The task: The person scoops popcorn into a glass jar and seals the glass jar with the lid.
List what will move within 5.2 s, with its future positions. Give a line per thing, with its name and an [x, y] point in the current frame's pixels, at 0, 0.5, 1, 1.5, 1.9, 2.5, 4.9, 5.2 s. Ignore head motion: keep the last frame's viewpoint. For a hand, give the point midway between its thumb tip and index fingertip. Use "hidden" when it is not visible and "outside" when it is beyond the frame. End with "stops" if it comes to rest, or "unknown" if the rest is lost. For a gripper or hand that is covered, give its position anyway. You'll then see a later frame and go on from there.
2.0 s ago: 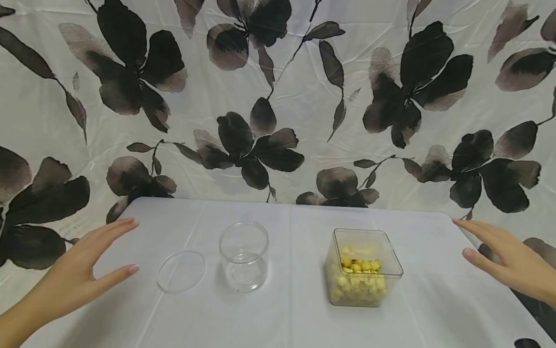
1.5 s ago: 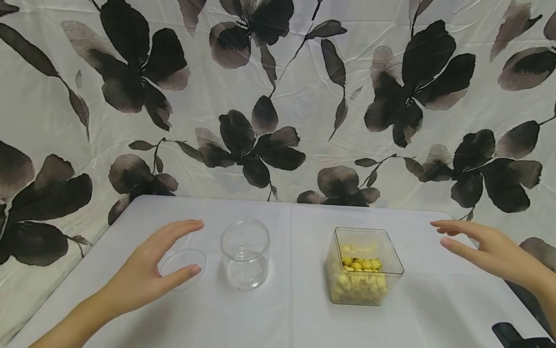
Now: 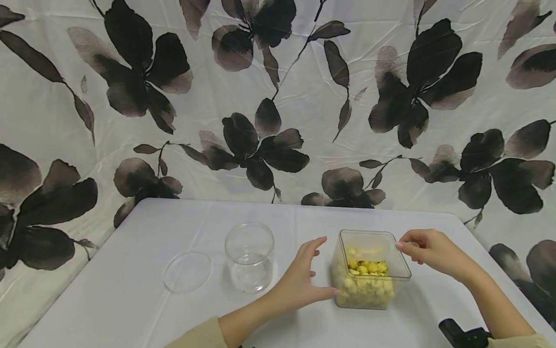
left hand: [325, 261] [342, 253] stops
right hand: [386, 246] [392, 241] [392, 242] [376, 250] [380, 246] stops

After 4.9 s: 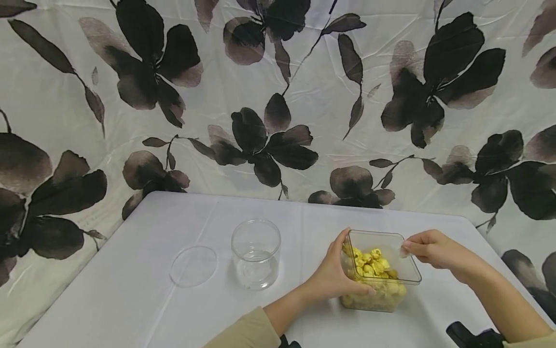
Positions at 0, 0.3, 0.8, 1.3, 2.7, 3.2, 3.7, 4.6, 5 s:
right hand: [390, 250] [391, 251] [389, 249] [392, 249] [390, 251] [394, 246] [400, 249] [406, 257] [407, 255]

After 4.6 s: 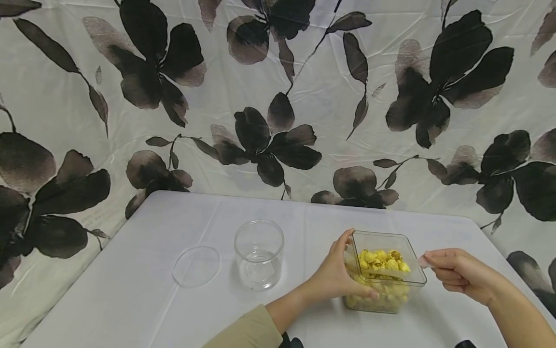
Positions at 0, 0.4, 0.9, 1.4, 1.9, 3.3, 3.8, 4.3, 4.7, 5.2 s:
translucent plastic scoop: [389, 266] [388, 262] [388, 261] [389, 260] [391, 258] [395, 259] [392, 262] [393, 258] stops
scoopful of yellow popcorn: [383, 262] [382, 257] [382, 256] [383, 254] [385, 252] [388, 254] [386, 258] [387, 254] stops

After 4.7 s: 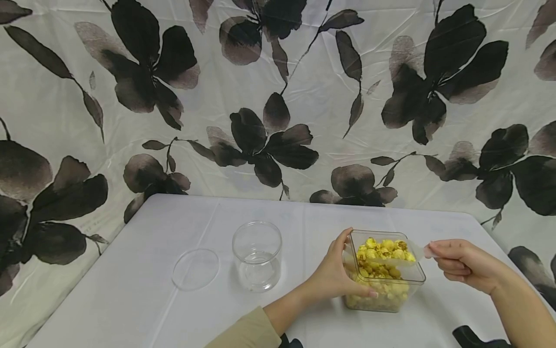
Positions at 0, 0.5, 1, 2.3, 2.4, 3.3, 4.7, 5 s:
translucent plastic scoop: [394, 255] [394, 256] [390, 267] [394, 254] [394, 254] [401, 251] [408, 247] [405, 241]
scoopful of yellow popcorn: [387, 250] [387, 252] [384, 264] [387, 249] [387, 249] [393, 246] [401, 242] [398, 236]
left hand: [355, 255] [355, 254] [355, 253] [355, 253] [355, 254] [355, 254] [347, 247] [343, 241]
right hand: [416, 250] [416, 251] [411, 258] [417, 250] [418, 250] [424, 249] [433, 245] [430, 240]

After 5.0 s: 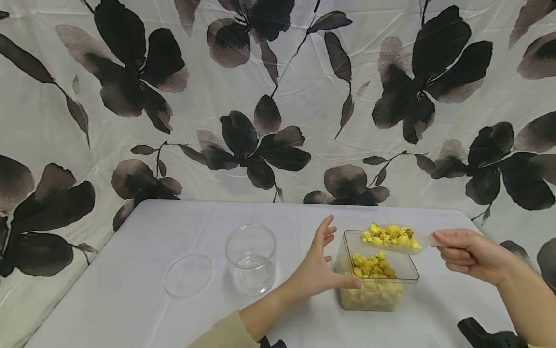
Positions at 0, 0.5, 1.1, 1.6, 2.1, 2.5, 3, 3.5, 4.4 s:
translucent plastic scoop: [397, 241] [380, 231] [363, 226] [346, 222] [321, 220] [295, 228] [279, 235] [276, 232] [286, 224]
scoopful of yellow popcorn: [390, 236] [374, 227] [356, 222] [341, 219] [316, 217] [289, 227] [274, 235] [262, 241] [251, 274]
left hand: [336, 243] [317, 240] [288, 239] [253, 237] [235, 238] [237, 247] stops
right hand: [422, 239] [406, 228] [388, 224] [372, 219] [345, 215] [317, 219] [297, 225] [292, 219] [307, 217]

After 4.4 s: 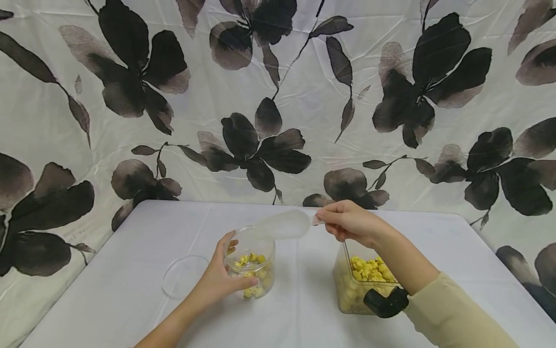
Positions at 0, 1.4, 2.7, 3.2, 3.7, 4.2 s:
translucent plastic scoop: [286, 226] [342, 213] [398, 233] [379, 253] [379, 259] [373, 260]
left hand: [239, 252] [244, 226] [338, 253] [346, 255] stops
right hand: [307, 219] [363, 213] [415, 218] [386, 242] [379, 246] [368, 248]

